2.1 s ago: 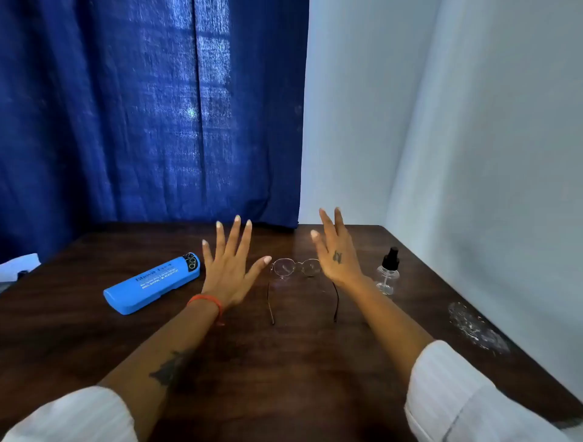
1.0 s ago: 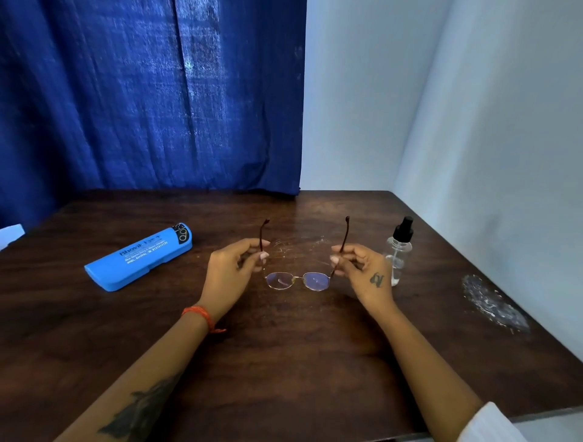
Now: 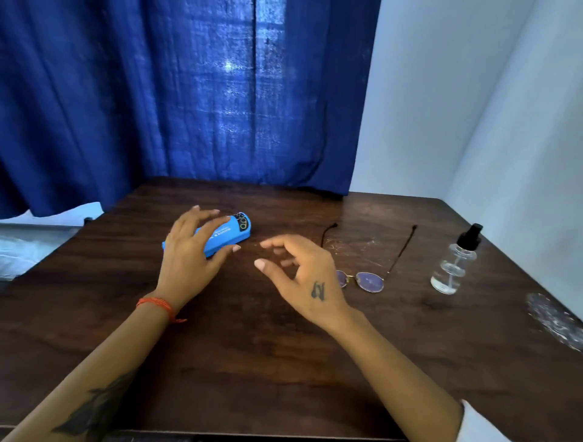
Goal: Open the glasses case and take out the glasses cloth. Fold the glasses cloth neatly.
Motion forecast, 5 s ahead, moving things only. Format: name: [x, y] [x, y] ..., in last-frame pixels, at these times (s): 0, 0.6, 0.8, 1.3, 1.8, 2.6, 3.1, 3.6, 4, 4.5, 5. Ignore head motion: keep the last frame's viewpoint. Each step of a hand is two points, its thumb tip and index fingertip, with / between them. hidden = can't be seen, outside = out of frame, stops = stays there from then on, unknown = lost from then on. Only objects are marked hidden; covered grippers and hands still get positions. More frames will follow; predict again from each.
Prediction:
blue glasses case: [217, 236] [208, 239] [215, 244] [225, 252] [231, 251] [233, 251] [236, 254] [240, 256] stops
yellow glasses cloth: hidden hidden hidden hidden [226, 261] [227, 262] [256, 250] [299, 285] [302, 309] [341, 325] [324, 346]
left hand: [238, 245]/[223, 218] [209, 255]/[180, 208] [211, 259]/[193, 211] [219, 272]/[209, 222] [224, 280]/[206, 215] [226, 276]/[208, 217] [232, 281]/[213, 222] [297, 305]/[295, 258] [295, 291]/[300, 292] [311, 298]/[318, 306] [304, 321]/[299, 312]
right hand: [257, 259]/[262, 242] [218, 245]/[205, 218] [227, 248]/[220, 223] [238, 256]/[232, 233] [232, 231]/[229, 222] [253, 245]/[250, 246] [268, 241]/[271, 244] [297, 272]/[297, 268] [334, 315]/[321, 286] [369, 304]/[365, 299] [330, 315]/[341, 316]

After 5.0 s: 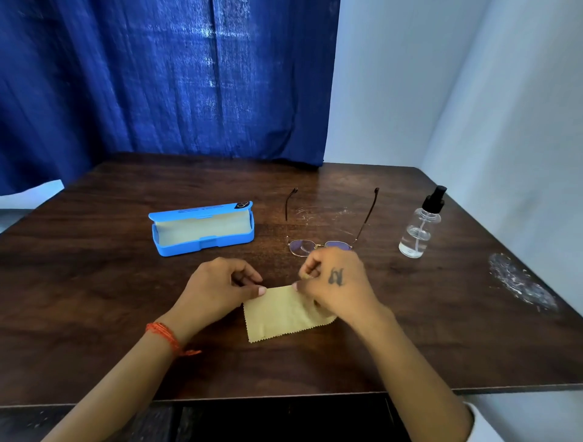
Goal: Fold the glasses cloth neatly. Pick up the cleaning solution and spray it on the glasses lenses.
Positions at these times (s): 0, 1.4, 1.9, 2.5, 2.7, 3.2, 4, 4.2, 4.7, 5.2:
metal-framed eyeglasses: [320, 245] [320, 245] [320, 245] [320, 245] [320, 245] [320, 245] [321, 246] [323, 243] [333, 202] [331, 196]
yellow glasses cloth: [285, 312] [287, 290] [285, 298] [285, 296] [288, 301] stops
clear spray bottle with black nozzle: [422, 224] [422, 224] [422, 224] [422, 224] [422, 224] [422, 224] [422, 224] [427, 220] [413, 233] [347, 225]
left hand: [267, 289]/[262, 281] [272, 271]/[274, 265] [266, 270]/[273, 261] [257, 299]/[277, 298] [269, 295]/[277, 292] [286, 259]/[271, 206] [290, 246]/[295, 234] [294, 239]/[298, 233] [308, 210]/[311, 202] [304, 202]/[306, 196]
right hand: [293, 282]/[302, 282] [294, 265]/[285, 259] [298, 267]/[292, 259] [320, 295]/[298, 293] [327, 292]/[300, 288] [326, 271]/[325, 253] [404, 218]/[448, 178] [417, 209]/[471, 172] [385, 226]/[432, 173] [332, 226]/[334, 174]

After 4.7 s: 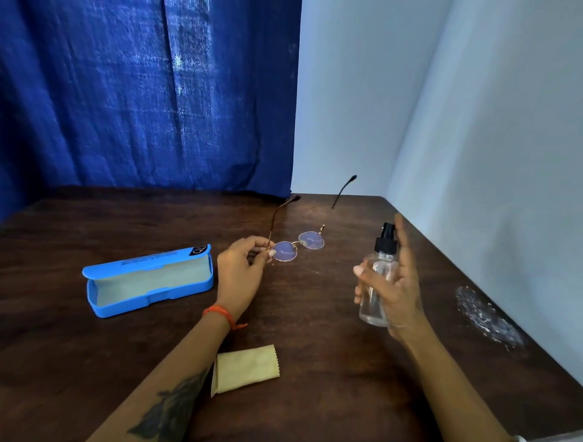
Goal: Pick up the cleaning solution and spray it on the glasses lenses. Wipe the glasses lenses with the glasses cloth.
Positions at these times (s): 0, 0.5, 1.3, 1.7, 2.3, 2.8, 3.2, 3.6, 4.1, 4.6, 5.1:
metal-framed eyeglasses: [298, 242] [285, 232] [293, 234] [293, 234] [290, 237] [288, 244] [290, 247] [296, 253] [285, 270] [277, 264] [277, 269]
yellow glasses cloth: [246, 368] [246, 368] [246, 368] [246, 368] [246, 368] [246, 368] [242, 370] [269, 320] [273, 277] [268, 267] [269, 269]
clear spray bottle with black nozzle: [380, 276] [312, 268] [343, 269] [354, 264] [378, 259] stops
left hand: [272, 250]/[275, 243] [267, 243]/[269, 236] [267, 242]/[269, 236] [264, 242]/[267, 236] [261, 241]/[262, 235] [262, 245]/[262, 237] [262, 248]/[264, 242] [265, 252]/[268, 247] [259, 278]/[262, 270] [254, 271]/[257, 260] [255, 269]/[256, 256]
right hand: [351, 269]/[394, 214] [297, 269]/[297, 216] [329, 265]/[339, 217] [339, 252]/[365, 210] [361, 248]/[395, 217] [329, 258]/[350, 230] [235, 370]/[228, 340] [266, 315]/[271, 311] [277, 280]/[267, 268] [276, 290]/[275, 272] [279, 291]/[272, 273]

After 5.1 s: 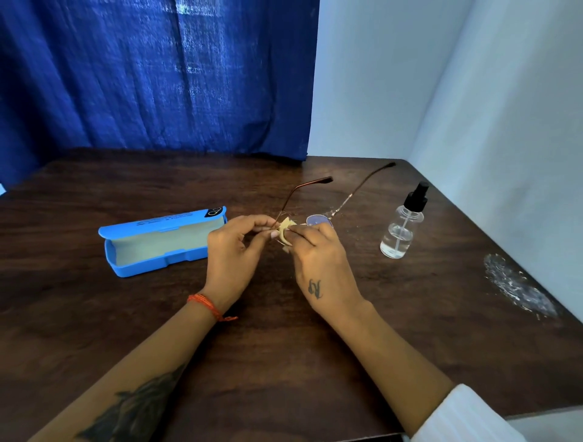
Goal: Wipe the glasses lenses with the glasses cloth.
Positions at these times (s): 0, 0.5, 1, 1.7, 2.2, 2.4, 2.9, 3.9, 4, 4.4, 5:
metal-framed eyeglasses: [305, 223] [301, 222] [303, 225] [303, 222] [299, 227] [299, 227] [298, 228] [299, 228] [296, 231] [296, 239] [292, 221]
yellow glasses cloth: [287, 231] [287, 231] [284, 237] [288, 230] [321, 221] [311, 228] [281, 238] [284, 230] [287, 231] [278, 240] [331, 221]
left hand: [272, 230]/[273, 217] [270, 226]/[269, 212] [267, 226]/[268, 211] [266, 225]/[267, 212] [265, 222]/[265, 212] [266, 223]/[264, 209] [262, 226]/[265, 213] [270, 229]/[275, 215] [270, 229]/[276, 217] [264, 226]/[268, 214] [252, 213]/[252, 202]
right hand: [297, 254]/[290, 235] [300, 253]/[294, 234] [295, 251]/[288, 237] [296, 246]/[291, 232] [322, 217]/[321, 205] [317, 230]/[307, 216] [292, 243]/[280, 230] [296, 234]/[291, 223] [294, 239]/[293, 231] [287, 247]/[283, 236] [339, 216]/[351, 198]

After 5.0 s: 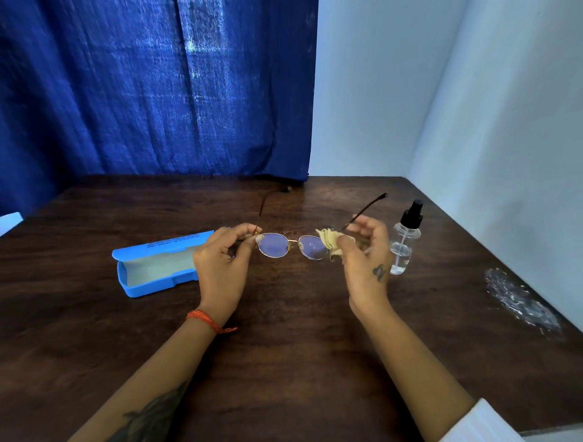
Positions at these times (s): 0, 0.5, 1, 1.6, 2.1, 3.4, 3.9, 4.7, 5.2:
metal-framed eyeglasses: [293, 242] [312, 255] [328, 275] [304, 232] [290, 237] stops
yellow glasses cloth: [331, 241] [335, 241] [337, 242] [328, 237] [318, 242] [311, 243] [309, 248] [308, 242] [308, 240]
left hand: [255, 234]/[255, 224] [268, 246]/[267, 219] [328, 278]/[330, 249] [303, 231]/[306, 226] [292, 235]/[296, 231] [289, 235]/[291, 231] [292, 235]/[294, 233] [295, 235]/[295, 229] [291, 231]/[291, 227]
right hand: [338, 236]/[349, 218] [350, 228]/[345, 225] [349, 229]/[343, 226] [343, 224]/[359, 221] [322, 232]/[346, 231] [326, 266]/[315, 243] [325, 264]/[311, 246] [323, 254]/[313, 231] [326, 257]/[316, 234]

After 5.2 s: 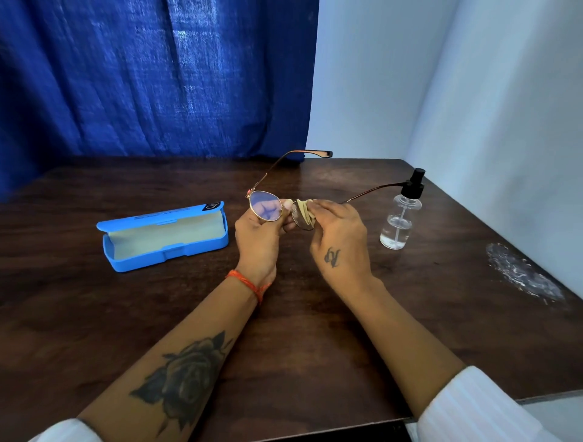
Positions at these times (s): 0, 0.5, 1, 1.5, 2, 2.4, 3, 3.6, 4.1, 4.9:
metal-framed eyeglasses: [288, 207] [283, 204] [278, 205] [289, 186] [286, 190] [292, 195] [290, 194] [290, 194] [287, 192] [295, 206]
yellow glasses cloth: [304, 212] [306, 214] [293, 220] [327, 198] [293, 210] [310, 202] [311, 203] [311, 206] [313, 223] [290, 190]
left hand: [287, 203]/[287, 199] [284, 199]/[286, 198] [283, 200]/[284, 203] [293, 188]/[291, 191] [287, 192]/[289, 196] [294, 197]/[296, 199] [292, 195]/[294, 198] [293, 195]/[294, 197] [288, 193]/[290, 196] [294, 202]/[298, 202]
right hand: [323, 229]/[313, 205] [323, 234]/[309, 211] [302, 233]/[294, 216] [321, 196]/[320, 182] [300, 220]/[295, 212] [316, 207]/[317, 193] [326, 207]/[318, 194] [330, 213]/[318, 200] [327, 222]/[312, 222] [318, 193]/[293, 185]

